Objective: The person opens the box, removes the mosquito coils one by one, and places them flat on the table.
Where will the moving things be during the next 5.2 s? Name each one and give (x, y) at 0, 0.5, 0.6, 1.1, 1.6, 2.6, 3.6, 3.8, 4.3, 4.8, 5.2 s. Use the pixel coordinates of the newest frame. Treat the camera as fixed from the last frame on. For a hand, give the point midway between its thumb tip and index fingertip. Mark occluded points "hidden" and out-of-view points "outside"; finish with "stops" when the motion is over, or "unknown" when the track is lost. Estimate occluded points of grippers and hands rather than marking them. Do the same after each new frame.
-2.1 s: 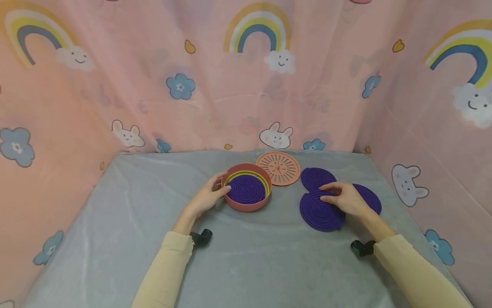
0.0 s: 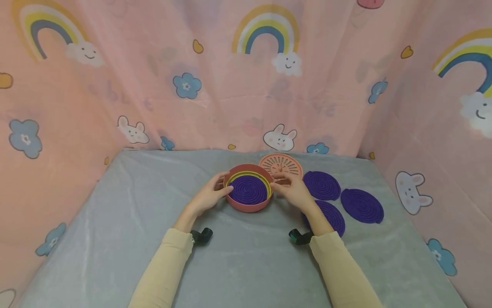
purple mosquito coil: (248, 190) (248, 190) (248, 190) (248, 190) (248, 190) (248, 189) (245, 182) (243, 176) (220, 171) (196, 173) (176, 177)
left hand: (239, 179) (239, 180) (239, 179) (240, 170) (257, 171) (262, 178) (253, 164) (249, 159) (226, 155) (201, 158) (180, 162)

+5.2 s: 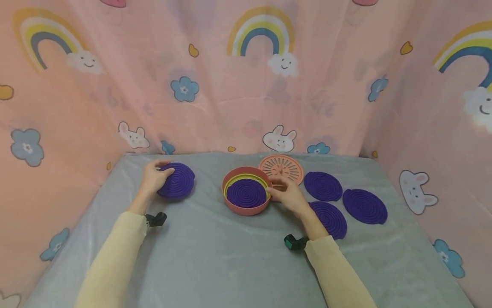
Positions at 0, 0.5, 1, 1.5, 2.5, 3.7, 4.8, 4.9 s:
purple mosquito coil: (175, 181) (161, 188) stops
left hand: (180, 165) (163, 173) (165, 175) (180, 166) (226, 165) (263, 174) (262, 179) (261, 178)

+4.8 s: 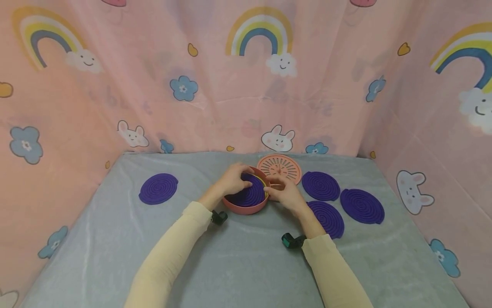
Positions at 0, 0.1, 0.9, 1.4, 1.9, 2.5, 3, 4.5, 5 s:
purple mosquito coil: (245, 190) (245, 189) (245, 187) (235, 171) (206, 165) (196, 181) (197, 184) stops
left hand: (260, 178) (259, 178) (256, 172) (242, 155) (210, 150) (202, 166) (204, 171) (231, 165) (250, 170)

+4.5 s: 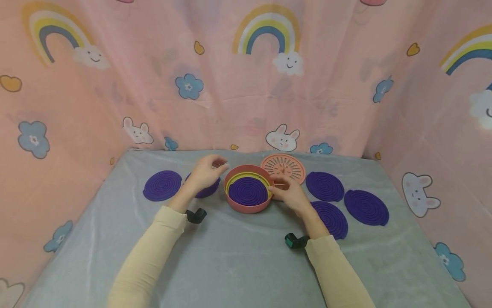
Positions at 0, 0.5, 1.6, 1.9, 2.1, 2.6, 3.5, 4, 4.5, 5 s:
purple mosquito coil: (248, 192) (248, 192) (248, 192) (249, 190) (249, 190) (249, 189) (238, 176) (208, 180) (186, 193) (175, 208)
left hand: (236, 163) (255, 169) (264, 176) (263, 175) (262, 176) (262, 176) (247, 160) (220, 163) (194, 175) (183, 190)

